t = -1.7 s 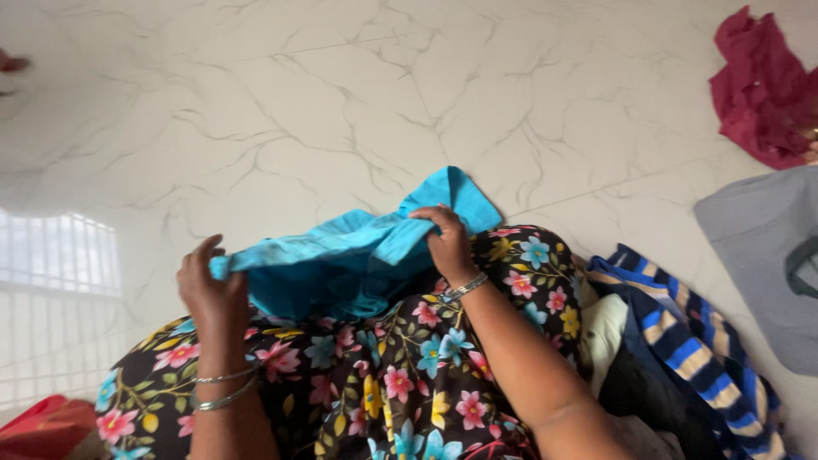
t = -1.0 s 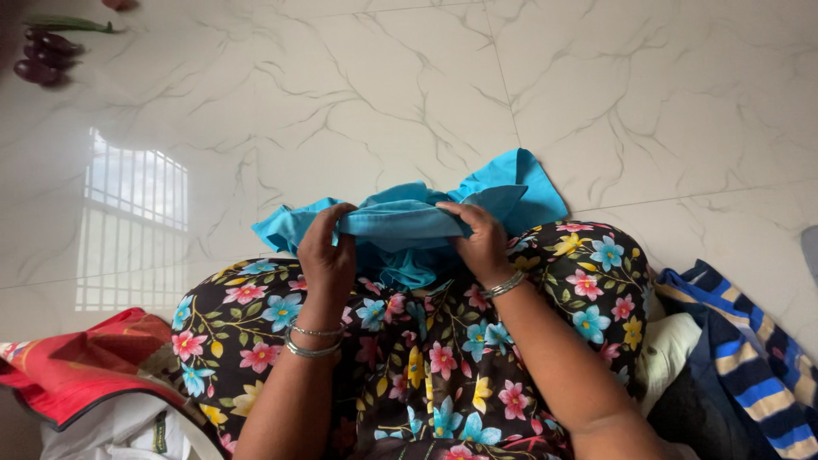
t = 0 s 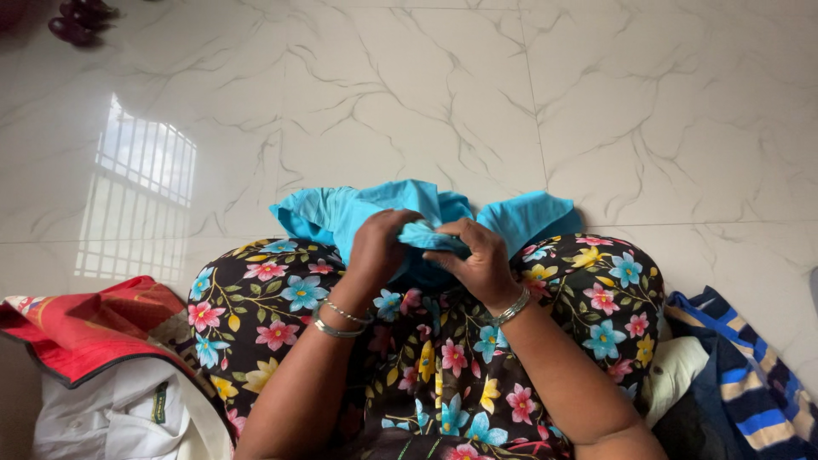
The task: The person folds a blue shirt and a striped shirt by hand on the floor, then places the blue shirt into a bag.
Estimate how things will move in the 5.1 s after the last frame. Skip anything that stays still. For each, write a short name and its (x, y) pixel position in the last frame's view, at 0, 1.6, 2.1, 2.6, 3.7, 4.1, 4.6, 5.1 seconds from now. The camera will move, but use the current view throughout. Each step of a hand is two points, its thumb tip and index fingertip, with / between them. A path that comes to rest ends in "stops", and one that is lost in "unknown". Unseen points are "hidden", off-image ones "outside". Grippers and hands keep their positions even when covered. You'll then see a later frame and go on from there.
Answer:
blue shirt: (415, 227) (380, 229) (378, 230) (400, 17) (377, 145) (383, 138) (427, 181) (428, 181)
left hand: (406, 244)/(422, 212) (333, 246)/(301, 184) (339, 233)/(332, 224) (231, 19)/outside (355, 232)/(358, 230) (386, 224)/(370, 211) (383, 223)/(357, 195) (391, 196)/(365, 190)
right hand: (435, 247)/(444, 235) (438, 230)/(444, 203) (439, 242)/(437, 234) (514, 37)/(535, 9) (477, 197)/(475, 193) (521, 154)/(519, 151) (534, 156)/(538, 150) (457, 195)/(467, 169)

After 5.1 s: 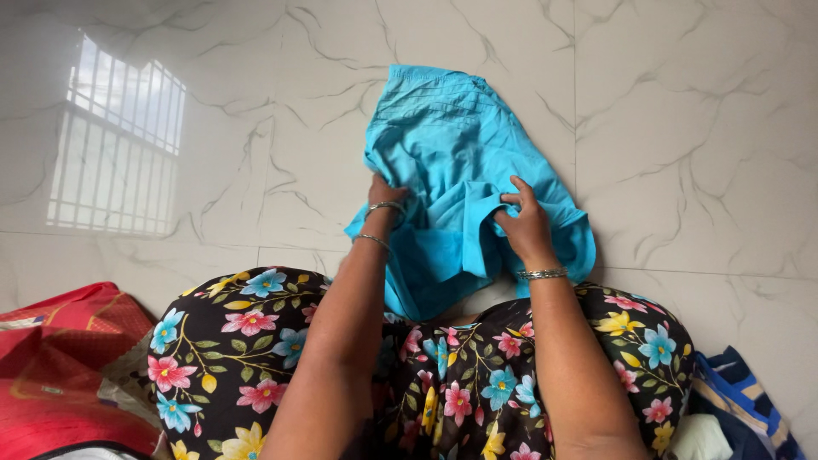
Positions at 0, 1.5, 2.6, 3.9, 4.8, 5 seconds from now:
blue shirt: (460, 179) (443, 139) (479, 66) (455, 121) (437, 112) (439, 116)
left hand: (412, 186)/(382, 173) (453, 215)/(408, 171) (84, 13)/(78, 5) (399, 219)/(369, 209) (419, 166)/(398, 135) (395, 172)/(368, 147)
right hand: (496, 211)/(512, 178) (554, 199)/(561, 191) (756, 156)/(747, 129) (481, 172)/(499, 151) (446, 164)/(472, 137) (457, 169)/(482, 147)

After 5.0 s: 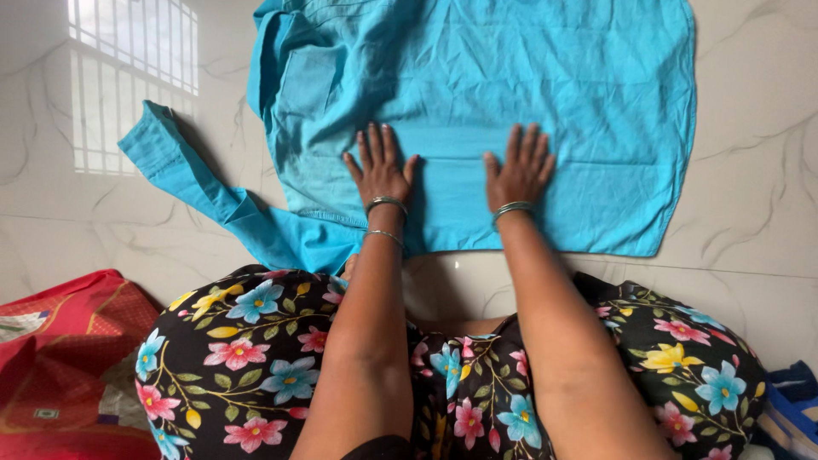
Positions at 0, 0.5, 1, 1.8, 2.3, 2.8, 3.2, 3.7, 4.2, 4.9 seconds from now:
blue shirt: (473, 109) (457, 123) (495, 149) (488, 175) (488, 175) (480, 163) (490, 147) (477, 155) (507, 233) (473, 140)
left hand: (414, 158)/(382, 128) (415, 183)/(380, 149) (428, 207)/(379, 176) (429, 205)/(403, 196) (400, 189)/(386, 189) (321, 229)/(277, 266) (326, 217)/(306, 244) (285, 212)/(300, 220) (227, 255)/(240, 259) (286, 98)/(298, 92)
right hand: (487, 154)/(519, 127) (436, 190)/(459, 154) (527, 203)/(577, 173) (506, 202)/(529, 187) (602, 188)/(583, 172) (641, 218)/(635, 220) (638, 216)/(624, 218) (643, 215)/(637, 215) (694, 247)/(701, 253) (682, 170)/(716, 173)

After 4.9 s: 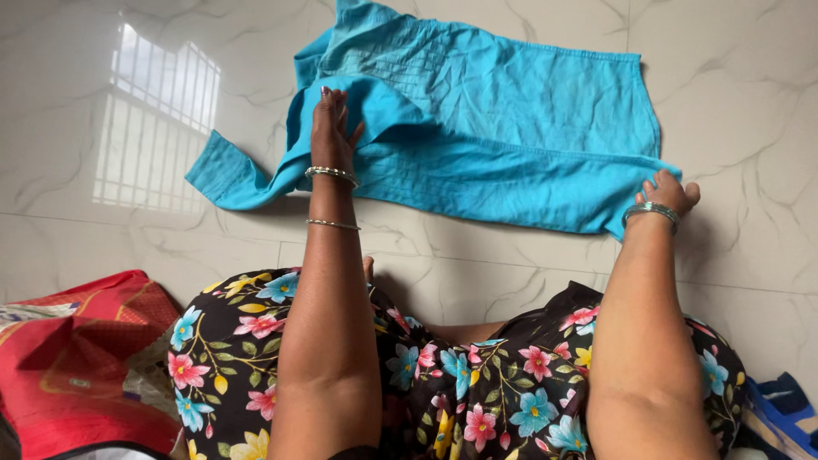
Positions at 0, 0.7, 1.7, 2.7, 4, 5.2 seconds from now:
blue shirt: (479, 134) (494, 125) (467, 152) (478, 166) (482, 173) (493, 146)
left hand: (324, 101)/(333, 97) (393, 200)/(389, 178) (417, 217)/(393, 183) (304, 234)/(284, 200) (384, 147)/(372, 174) (339, 159)/(323, 160)
right hand: (662, 180)/(693, 184) (622, 204)/(660, 223) (442, 207)/(471, 180) (483, 206)/(499, 182) (531, 248)/(520, 207) (558, 220)/(579, 212)

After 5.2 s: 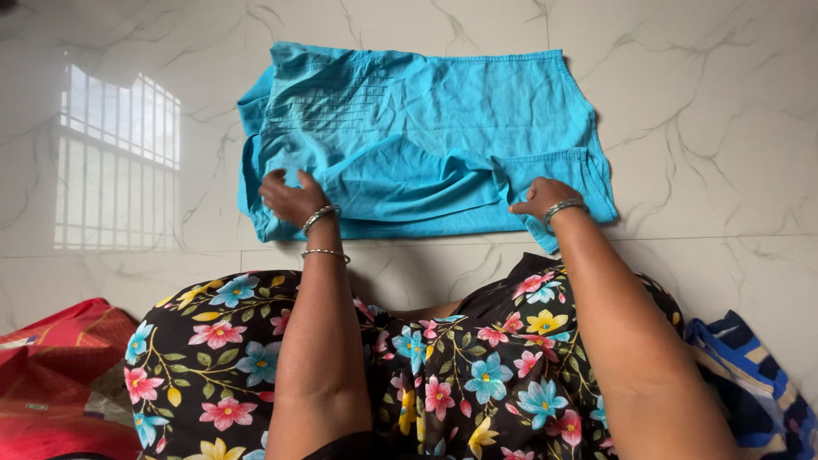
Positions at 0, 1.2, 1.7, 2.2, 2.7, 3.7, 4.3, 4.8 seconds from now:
blue shirt: (422, 147) (423, 151) (439, 153) (437, 154) (457, 157) (437, 152) (438, 155) (427, 151)
left hand: (295, 183)/(278, 186) (353, 186)/(338, 174) (339, 185)/(339, 185) (394, 175)/(384, 179) (490, 252)/(473, 208) (307, 204)/(322, 212) (297, 201)/(301, 204) (346, 170)/(331, 160)
right hand: (511, 209)/(530, 199) (571, 176)/(589, 154) (566, 213)/(588, 189) (594, 180)/(610, 163) (655, 150)/(688, 106) (632, 169)/(640, 133) (610, 160)/(615, 123) (564, 184)/(584, 157)

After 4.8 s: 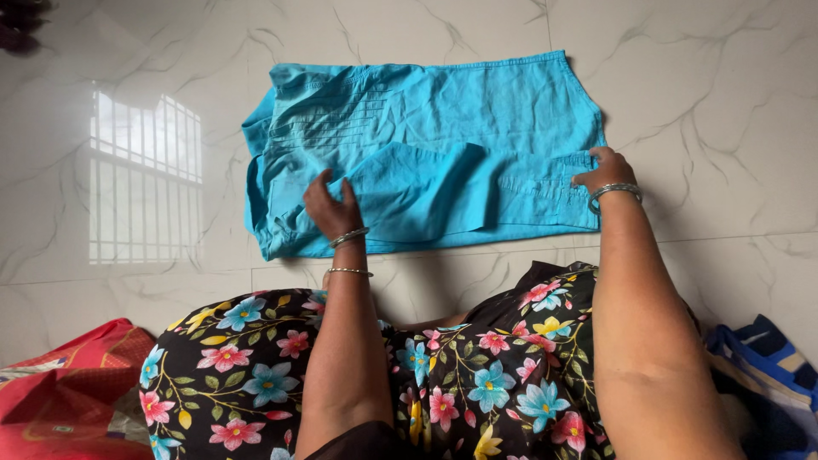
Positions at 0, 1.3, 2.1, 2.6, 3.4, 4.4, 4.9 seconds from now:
blue shirt: (428, 156) (430, 152) (454, 163) (433, 171) stops
left hand: (345, 181)/(329, 172) (324, 188)/(316, 196) (336, 208)/(338, 219) (328, 198)/(339, 193) (306, 201)/(287, 198) (368, 179)/(354, 173) (397, 166)/(379, 153)
right hand: (575, 184)/(597, 153) (578, 182)/(593, 164) (501, 175)/(504, 147) (466, 184)/(466, 165) (478, 212)/(483, 202) (427, 242)/(428, 196) (431, 212)/(436, 196)

